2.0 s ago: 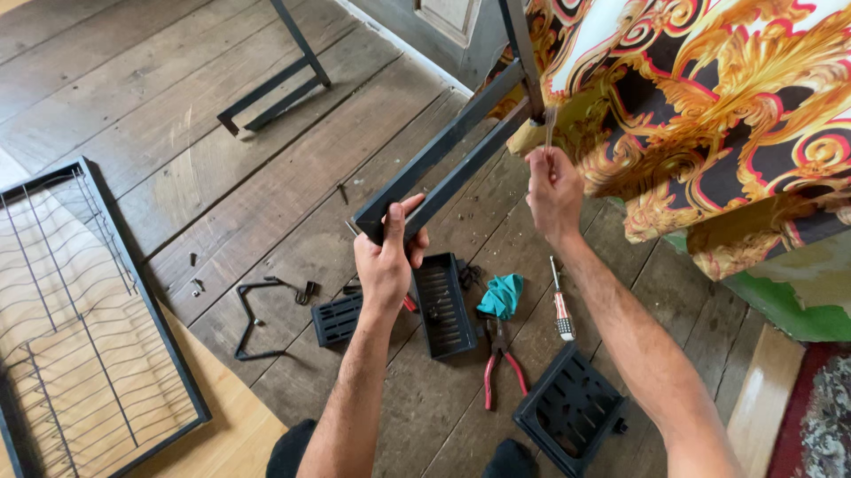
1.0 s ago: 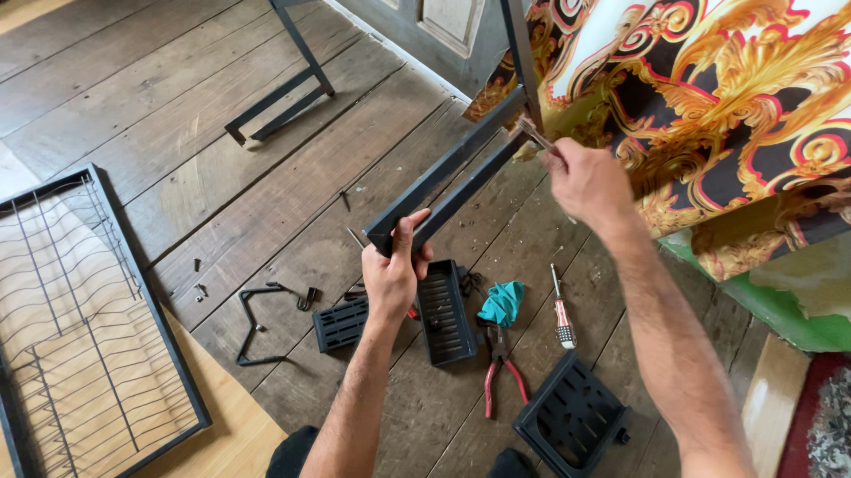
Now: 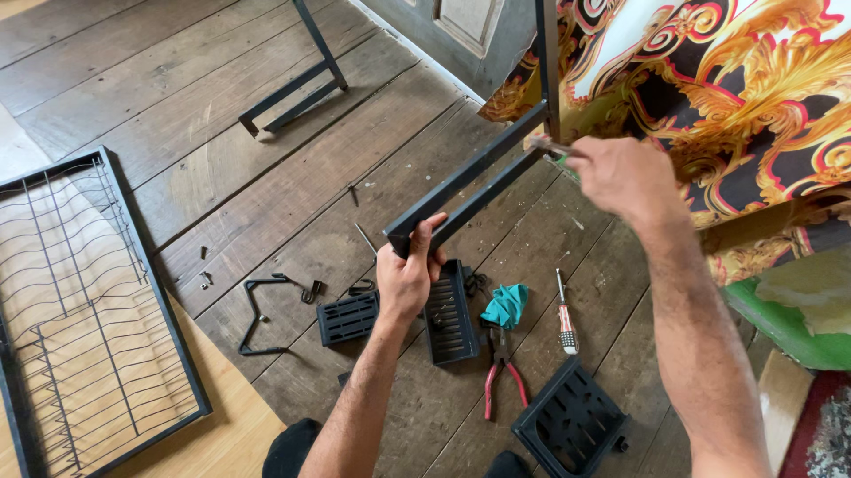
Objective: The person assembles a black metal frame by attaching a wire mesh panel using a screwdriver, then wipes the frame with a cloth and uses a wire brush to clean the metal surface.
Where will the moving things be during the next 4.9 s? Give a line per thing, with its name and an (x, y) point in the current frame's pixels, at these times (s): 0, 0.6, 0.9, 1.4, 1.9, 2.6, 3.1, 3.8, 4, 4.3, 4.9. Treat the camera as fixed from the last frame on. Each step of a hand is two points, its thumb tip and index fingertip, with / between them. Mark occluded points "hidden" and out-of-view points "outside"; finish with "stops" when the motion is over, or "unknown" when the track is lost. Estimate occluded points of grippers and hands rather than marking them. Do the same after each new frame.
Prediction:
black metal rack frame: (547, 109) (541, 101) (540, 106) (533, 105) (527, 107) (521, 101) (518, 50) (516, 42) (518, 41) (525, 54) (536, 77)
small red-handled wire brush: (569, 153) (591, 113) (575, 89) (580, 92) (579, 89) (555, 93) (525, 122) (570, 99) (553, 97) (588, 107) (578, 107)
left hand: (426, 225)/(443, 218) (405, 224)/(429, 218) (401, 226)/(426, 221) (390, 227)/(374, 204) (472, 171)/(438, 175) (452, 163)/(429, 188) (439, 115)/(423, 156) (443, 111)/(419, 153) (448, 118)/(429, 153) (458, 130)/(435, 156) (473, 150)/(447, 172)
right hand: (569, 159)/(575, 157) (581, 124)/(584, 119) (543, 119)/(542, 108) (542, 106)/(537, 110) (539, 105)/(531, 117) (531, 96)/(541, 105) (525, 138)/(538, 132) (575, 118)/(584, 107) (556, 107)/(570, 104) (565, 105)/(567, 113) (586, 105)/(591, 112)

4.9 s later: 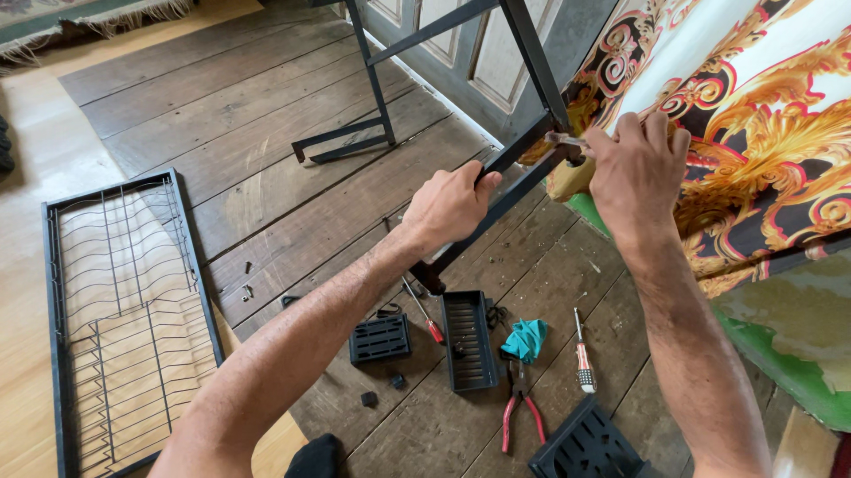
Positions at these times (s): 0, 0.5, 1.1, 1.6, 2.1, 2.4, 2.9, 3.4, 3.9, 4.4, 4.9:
black metal rack frame: (553, 118) (557, 132) (555, 133) (558, 146) (557, 162) (559, 166) (563, 176) (563, 179) (563, 176) (560, 180) (558, 180)
small red-handled wire brush: (588, 146) (599, 158) (591, 168) (590, 177) (566, 202) (567, 206) (574, 198) (568, 204) (560, 212) (591, 185) (560, 190)
left hand: (498, 174)/(474, 193) (504, 186)/(480, 202) (504, 186)/(480, 203) (503, 197)/(481, 207) (503, 210)/(480, 221) (505, 216)/(482, 225) (507, 222)/(483, 228) (507, 226)/(484, 232) (506, 226)/(483, 233) (501, 222)/(478, 228) (498, 223)/(472, 229)
right hand: (594, 145)/(599, 151) (597, 153)/(592, 152) (594, 170)/(587, 167) (593, 190)/(570, 168) (574, 190)/(559, 190) (569, 193)/(562, 194) (572, 195)/(573, 185) (562, 203)/(577, 189) (552, 202)/(571, 191) (559, 200)/(570, 183) (548, 195)/(562, 191)

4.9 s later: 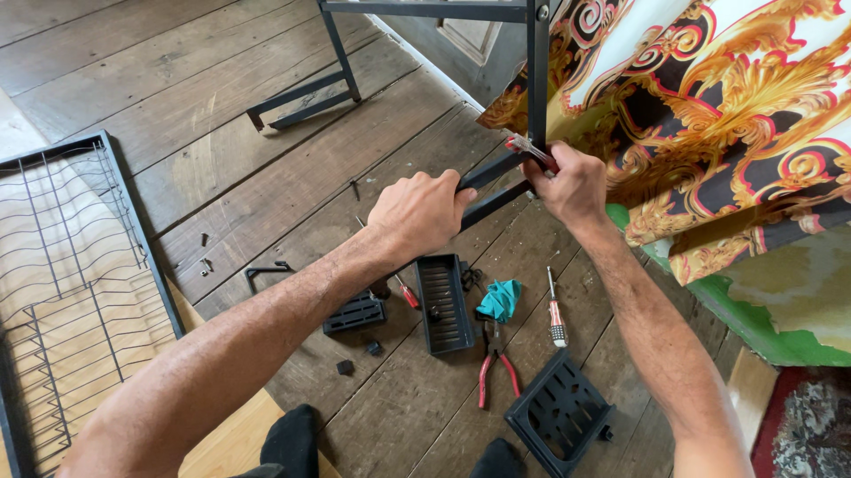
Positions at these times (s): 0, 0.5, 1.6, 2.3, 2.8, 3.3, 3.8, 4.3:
black metal rack frame: (536, 143) (535, 143) (522, 97) (498, 83) (503, 82) (503, 65) (494, 57) (489, 58)
small red-handled wire brush: (537, 154) (557, 136) (557, 139) (552, 127) (547, 136) (610, 84) (536, 107) (538, 61)
left hand: (474, 193)/(446, 199) (472, 190)/(446, 198) (451, 146)/(423, 167) (419, 133)/(389, 157) (428, 131)/(399, 150) (425, 122)/(396, 151) (413, 113)/(382, 144) (409, 115)/(381, 150)
right hand: (525, 160)/(540, 155) (538, 160)/(528, 166) (558, 143)/(563, 151) (548, 132)/(547, 139) (567, 138)/(554, 132) (608, 97)/(611, 86) (544, 120)/(536, 104) (522, 95)/(516, 82)

